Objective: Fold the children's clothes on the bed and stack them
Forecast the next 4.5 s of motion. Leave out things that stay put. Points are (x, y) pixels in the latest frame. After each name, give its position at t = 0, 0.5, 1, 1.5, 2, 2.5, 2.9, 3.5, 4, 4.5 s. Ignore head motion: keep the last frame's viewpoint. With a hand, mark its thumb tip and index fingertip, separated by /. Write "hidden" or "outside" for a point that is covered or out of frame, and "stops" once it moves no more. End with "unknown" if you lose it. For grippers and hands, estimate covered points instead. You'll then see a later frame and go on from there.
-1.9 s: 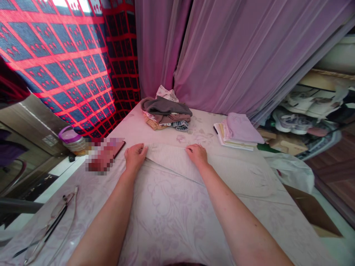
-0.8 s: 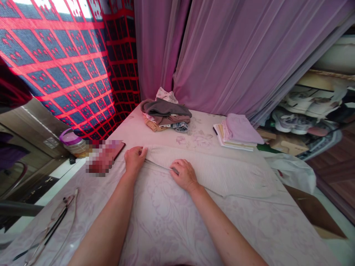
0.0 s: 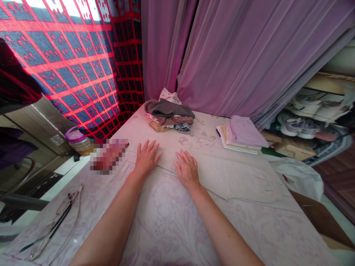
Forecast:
white ribbed children's pants: (216, 172) (217, 172) (216, 172) (217, 173) (222, 173) stops
left hand: (159, 154)/(158, 145) (158, 154)/(156, 147) (150, 152)/(146, 154) (153, 149)/(148, 143) (182, 151)/(180, 146) (195, 163)/(195, 158) (187, 168)/(186, 159) (186, 166)/(185, 160) (198, 164)/(193, 153) (181, 151)/(183, 147)

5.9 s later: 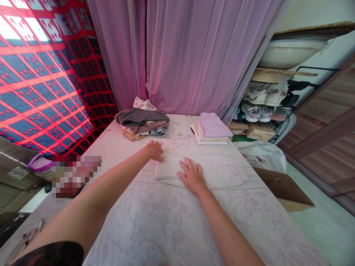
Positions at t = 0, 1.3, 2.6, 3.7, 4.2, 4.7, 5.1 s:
white ribbed children's pants: (200, 170) (201, 170) (199, 171) (191, 170) (192, 167) (191, 169) (189, 171)
left hand: (163, 160)/(161, 157) (163, 159)/(166, 153) (163, 167)/(158, 169) (175, 149)/(174, 145) (179, 157)/(179, 151) (189, 175)/(184, 162) (187, 166)/(180, 154)
right hand: (179, 172)/(180, 162) (179, 171)/(180, 162) (169, 182)/(169, 167) (182, 135)/(171, 140) (206, 162)/(201, 157) (209, 164)/(207, 154) (196, 165)/(197, 157)

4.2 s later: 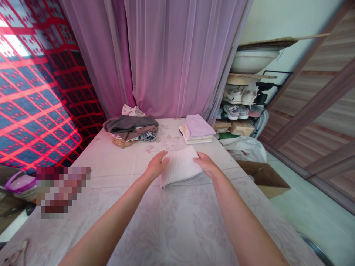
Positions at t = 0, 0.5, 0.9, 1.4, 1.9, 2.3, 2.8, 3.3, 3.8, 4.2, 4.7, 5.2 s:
white ribbed children's pants: (181, 166) (181, 168) (180, 171) (180, 169) (181, 169) (182, 168) (183, 167) (181, 170) (182, 167) (184, 155) (174, 170) (174, 169)
left hand: (169, 158)/(168, 153) (180, 175)/(174, 163) (177, 166)/(170, 156) (177, 177)/(177, 168) (180, 191)/(178, 172) (171, 178)/(173, 175) (174, 174)/(176, 176) (131, 164)/(129, 160) (189, 190)/(187, 172) (181, 169)/(184, 156) (160, 165)/(155, 157) (165, 181)/(163, 172)
right hand: (193, 160)/(189, 156) (197, 162)/(194, 153) (185, 164)/(186, 157) (185, 165)/(186, 157) (193, 161)/(194, 154) (201, 164)/(202, 160) (200, 165)/(202, 160) (197, 168)/(200, 171) (198, 164)/(201, 162) (204, 155)/(201, 150) (192, 166)/(192, 161) (187, 162)/(186, 163)

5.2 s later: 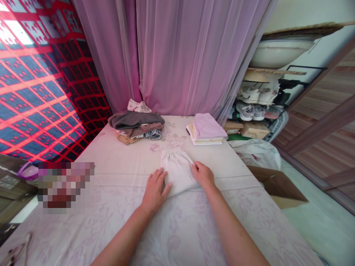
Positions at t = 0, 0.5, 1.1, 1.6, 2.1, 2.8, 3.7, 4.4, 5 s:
left hand: (168, 184)/(167, 174) (170, 196)/(166, 193) (167, 194)/(164, 196) (167, 193)/(165, 197) (165, 191)/(166, 196) (162, 191)/(167, 184) (161, 187)/(163, 180) (161, 188)/(164, 180) (156, 183)/(160, 177)
right hand: (193, 165)/(192, 165) (197, 172)/(197, 169) (194, 165)/(193, 159) (171, 150)/(169, 148) (170, 152)/(169, 148) (175, 156)/(171, 153) (190, 170)/(193, 171) (192, 177)/(196, 177) (179, 177)/(183, 177)

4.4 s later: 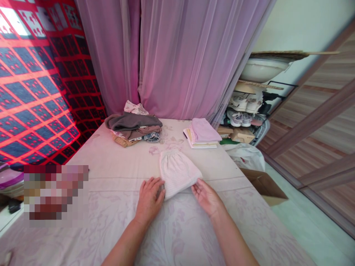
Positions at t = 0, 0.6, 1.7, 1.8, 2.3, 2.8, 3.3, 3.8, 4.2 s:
white ribbed children's pants: (179, 171) (178, 171) (208, 122) (209, 128) (209, 128) (209, 127) (209, 128) (214, 108) (213, 105)
left hand: (162, 190)/(165, 183) (158, 185)/(161, 179) (153, 183)/(153, 176) (153, 184)/(153, 177) (154, 185)/(155, 178) (154, 185)/(156, 178) (154, 185)/(156, 178) (154, 188)/(156, 179) (154, 188)/(156, 180)
right hand: (193, 179)/(197, 178) (180, 179)/(184, 179) (212, 123)/(211, 122) (210, 130)/(209, 129) (205, 134)/(209, 132) (206, 136)/(209, 134) (210, 132)/(211, 131) (213, 106)/(214, 105) (214, 107)/(215, 105)

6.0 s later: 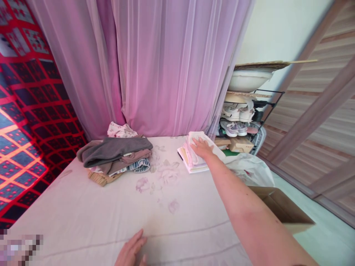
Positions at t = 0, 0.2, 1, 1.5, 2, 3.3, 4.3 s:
right hand: (190, 144)/(192, 139) (187, 142)/(189, 139) (194, 158)/(189, 155) (186, 195)/(181, 192) (187, 196)/(182, 194) stops

